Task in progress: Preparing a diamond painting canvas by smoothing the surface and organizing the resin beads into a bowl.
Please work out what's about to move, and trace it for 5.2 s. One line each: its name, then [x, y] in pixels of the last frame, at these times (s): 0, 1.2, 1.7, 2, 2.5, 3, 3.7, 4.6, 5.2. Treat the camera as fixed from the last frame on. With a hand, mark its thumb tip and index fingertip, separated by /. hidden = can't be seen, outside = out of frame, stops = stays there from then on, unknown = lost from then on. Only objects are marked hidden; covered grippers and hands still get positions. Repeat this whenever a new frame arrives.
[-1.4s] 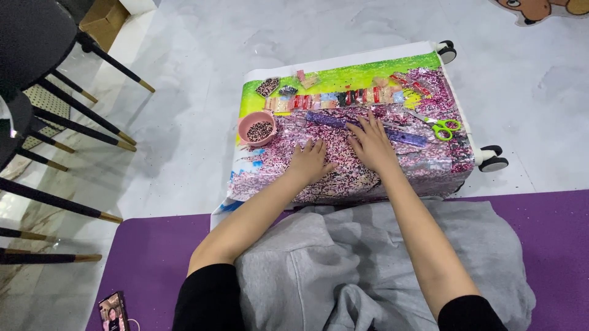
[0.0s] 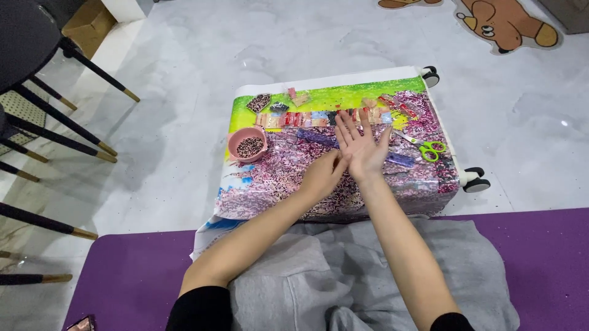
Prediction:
left hand: [351, 158]/[342, 167] [240, 138]/[245, 133] [239, 137]/[245, 130] [241, 135]/[246, 128] [345, 179]/[354, 171] [318, 176]/[319, 158] [328, 182]/[321, 161] [328, 183]/[317, 164] [327, 181]/[317, 163]
right hand: [393, 127]/[360, 111] [420, 143]/[424, 137] [421, 144]/[429, 135] [421, 147]/[430, 137] [421, 147]/[425, 139] stops

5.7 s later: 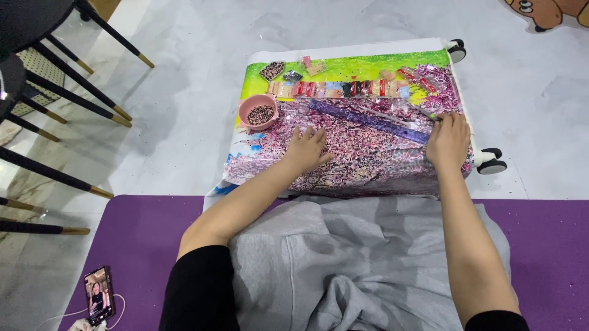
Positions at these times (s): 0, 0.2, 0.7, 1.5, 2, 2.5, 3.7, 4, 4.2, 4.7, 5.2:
left hand: [334, 156]/[324, 136] [337, 155]/[326, 135] [338, 153]/[326, 134] [339, 155]/[328, 134] [272, 100]/[268, 100] [249, 99]/[246, 101] [277, 102]/[266, 103] [348, 135]/[345, 127] [385, 127]/[385, 132] [247, 105]/[230, 97] [247, 125]/[245, 122]
right hand: [437, 124]/[440, 118] [436, 124]/[439, 118] [436, 125]/[438, 118] [436, 125]/[439, 118] [437, 124]/[441, 118] [438, 125]/[442, 119] [534, 117]/[501, 102] [509, 126]/[467, 98] [465, 123]/[424, 89] [407, 97]/[366, 77] [406, 93]/[364, 75]

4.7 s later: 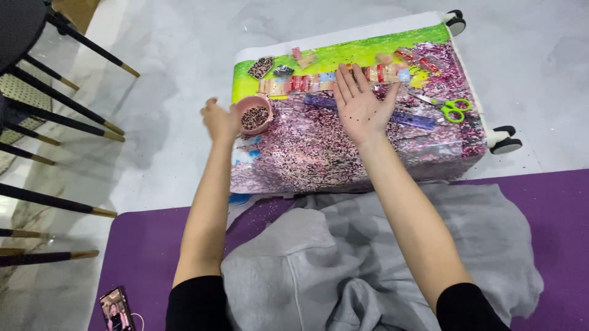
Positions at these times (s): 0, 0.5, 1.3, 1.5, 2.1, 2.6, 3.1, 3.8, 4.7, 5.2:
pink bowl of beads: [253, 115] [252, 116] [362, 128] [361, 126] [359, 129] [364, 126] [369, 126] [364, 124] [359, 125] [373, 126]
left hand: [234, 107]/[215, 101] [236, 129]/[235, 124] [345, 130]/[343, 120] [345, 130]/[343, 119] [343, 128]/[344, 117] [346, 129]/[345, 115] [347, 128]/[347, 115] [343, 127]/[344, 116] [339, 131]/[342, 120] [343, 140]/[348, 135]
right hand: [401, 82]/[355, 64] [400, 78]/[352, 63] [372, 76]/[329, 71] [375, 82]/[333, 77] [345, 124]/[331, 99] [339, 112]/[340, 83] [367, 77]/[380, 52] [406, 76]/[368, 48] [470, 77]/[411, 47] [353, 174]/[327, 115]

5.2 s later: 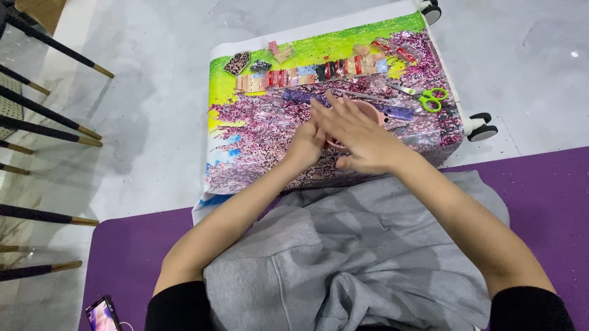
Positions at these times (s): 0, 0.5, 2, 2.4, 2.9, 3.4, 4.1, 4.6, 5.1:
pink bowl of beads: [354, 122] [350, 130] [357, 136] [358, 134] [353, 129] [355, 130] [313, 112] [315, 122] [314, 122]
left hand: [326, 137]/[332, 131] [327, 127]/[330, 117] [333, 131]/[338, 118] [336, 130]/[340, 119] [330, 128]/[336, 118] [329, 131]/[336, 134] [296, 119]/[296, 113] [299, 126]/[295, 120] [300, 111]/[285, 92]
right hand: [336, 173]/[306, 113] [422, 107]/[372, 62] [408, 57]/[395, 34] [379, 114]/[388, 55] [372, 117]/[384, 79] [343, 167]/[312, 121] [425, 66]/[377, 40] [400, 59]/[351, 39] [385, 58]/[344, 41]

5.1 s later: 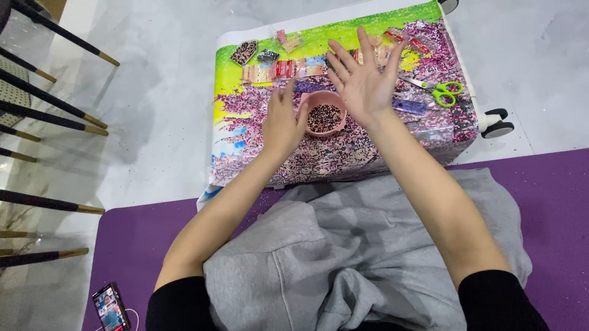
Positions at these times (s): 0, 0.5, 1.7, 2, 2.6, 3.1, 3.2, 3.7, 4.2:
pink bowl of beads: [323, 114] [323, 114] [323, 114] [323, 114] [323, 112] [253, 87] [241, 88] [243, 103] [247, 105]
left hand: [310, 102]/[294, 82] [316, 120]/[326, 96] [314, 115]/[312, 111] [314, 112]/[307, 104] [305, 119]/[305, 112] [239, 100]/[234, 99] [232, 102]/[226, 102] [231, 117]/[226, 113] [229, 97]/[212, 92]
right hand: [403, 46]/[359, 27] [393, 49]/[353, 37] [415, 75]/[371, 61] [477, 138]/[429, 115] [449, 194]/[423, 182] [439, 192]/[419, 185] stops

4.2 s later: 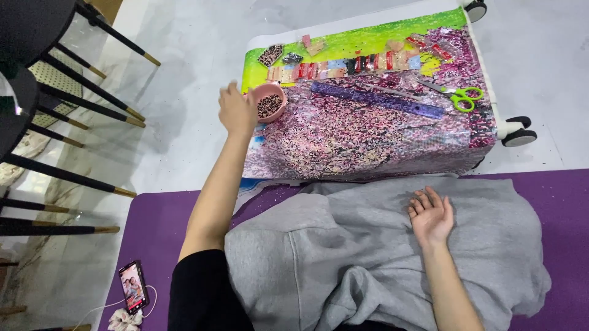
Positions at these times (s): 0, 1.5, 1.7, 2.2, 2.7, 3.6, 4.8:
left hand: [252, 94]/[237, 89] [369, 118]/[347, 101] [368, 119]/[348, 102] stops

